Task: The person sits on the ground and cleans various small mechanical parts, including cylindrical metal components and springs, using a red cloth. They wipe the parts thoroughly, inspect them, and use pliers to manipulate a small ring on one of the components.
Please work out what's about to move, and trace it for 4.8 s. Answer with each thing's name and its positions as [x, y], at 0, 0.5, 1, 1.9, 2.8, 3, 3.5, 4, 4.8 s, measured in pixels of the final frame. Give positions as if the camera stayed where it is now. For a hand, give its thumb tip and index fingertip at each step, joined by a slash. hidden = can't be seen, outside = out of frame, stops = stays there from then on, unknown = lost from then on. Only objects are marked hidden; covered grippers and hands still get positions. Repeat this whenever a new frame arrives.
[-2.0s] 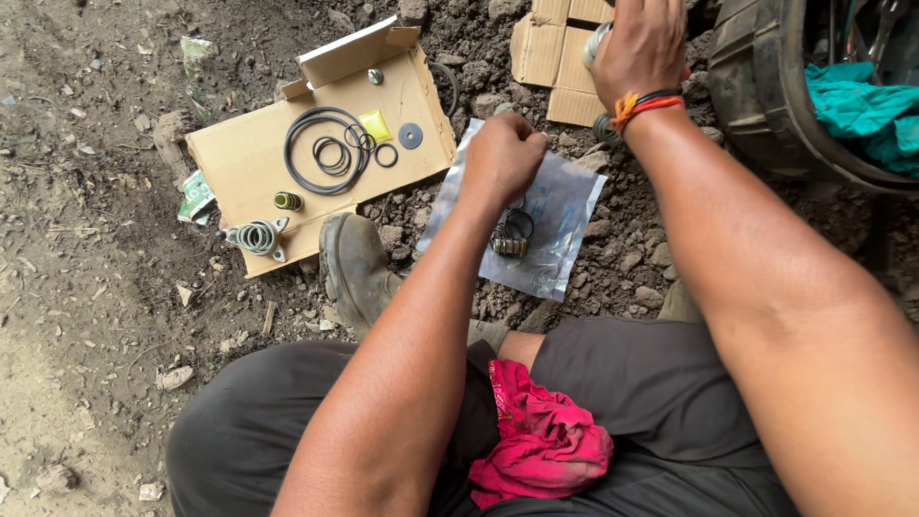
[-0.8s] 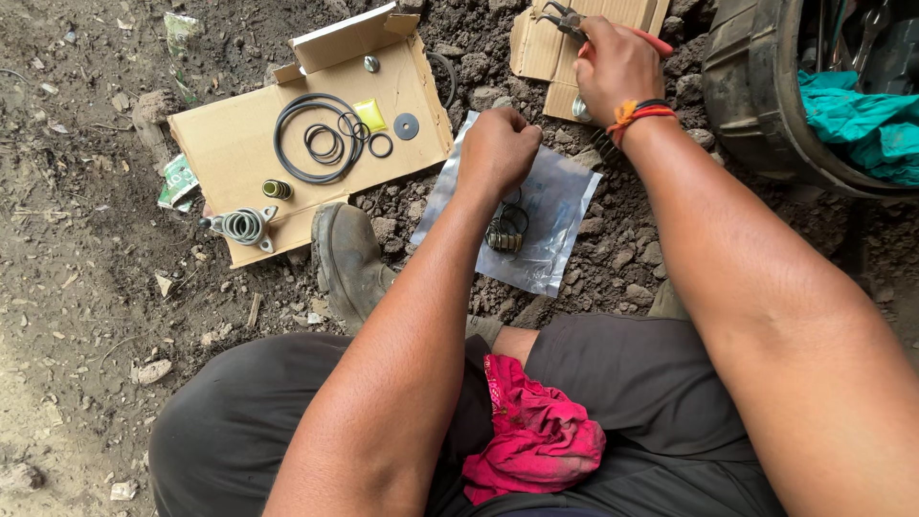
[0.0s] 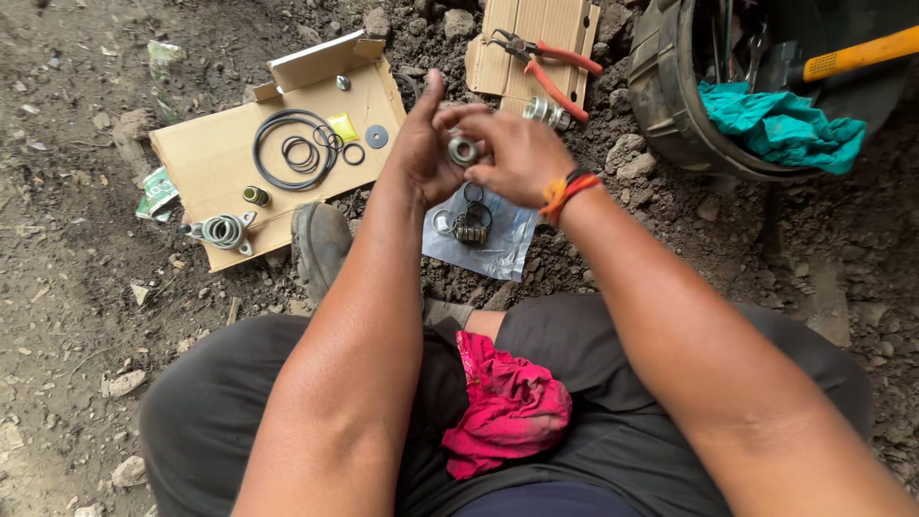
red cloth: [505, 408] [505, 408] [512, 449] [468, 131] [484, 135] [437, 125] [507, 211] [486, 374] [525, 389]
small round metal bushing: [462, 149] [525, 140] [521, 138] hidden hidden hidden [501, 134] [503, 144] [464, 163]
left hand: [429, 70]/[480, 110] [492, 161]/[468, 166] [534, 418]/[529, 396] [435, 120]/[404, 77] [461, 114]/[476, 117] [419, 106]/[440, 103] [506, 221]/[519, 210] [559, 434]/[550, 419] [361, 62]/[350, 54]
right hand: [475, 168]/[466, 132] [544, 143]/[512, 134] [545, 109]/[513, 152] [476, 185]/[449, 181] [487, 151]/[463, 117] [485, 146]/[457, 102] [504, 116]/[488, 119] [511, 122]/[500, 134] [470, 159]/[463, 154]

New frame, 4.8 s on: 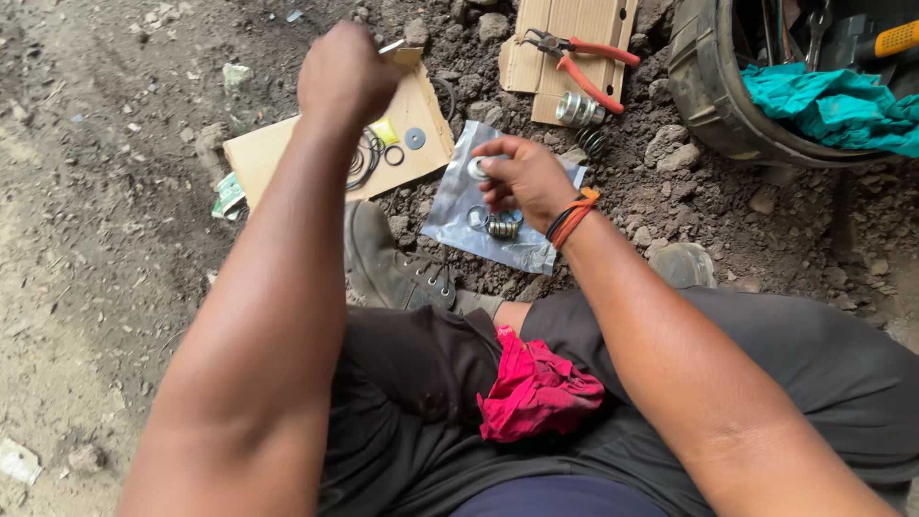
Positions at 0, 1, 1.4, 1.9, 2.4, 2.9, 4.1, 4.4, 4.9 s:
small round metal bushing: [480, 168] [475, 165] [475, 162] [487, 160] [491, 159] [495, 153] [496, 136] [501, 137] [504, 136]
small black O-ring: hidden hidden hidden hidden [484, 161] [488, 150] [496, 140] [499, 140] [503, 139]
left hand: [380, 78]/[370, 72] [359, 146]/[346, 141] [352, 137]/[350, 136] [452, 138]/[446, 143] [480, 156]/[472, 158] [494, 156]/[482, 154] [491, 129]/[488, 135] [495, 130]/[489, 136] [500, 133]/[497, 139]
right hand: [484, 164]/[479, 160] [490, 155]/[474, 149] [490, 154]/[476, 147] [492, 153]/[487, 147] [499, 153]/[493, 148] [499, 153]/[490, 145] [497, 145]/[494, 121] [500, 144]/[497, 123] [504, 143]/[505, 125]

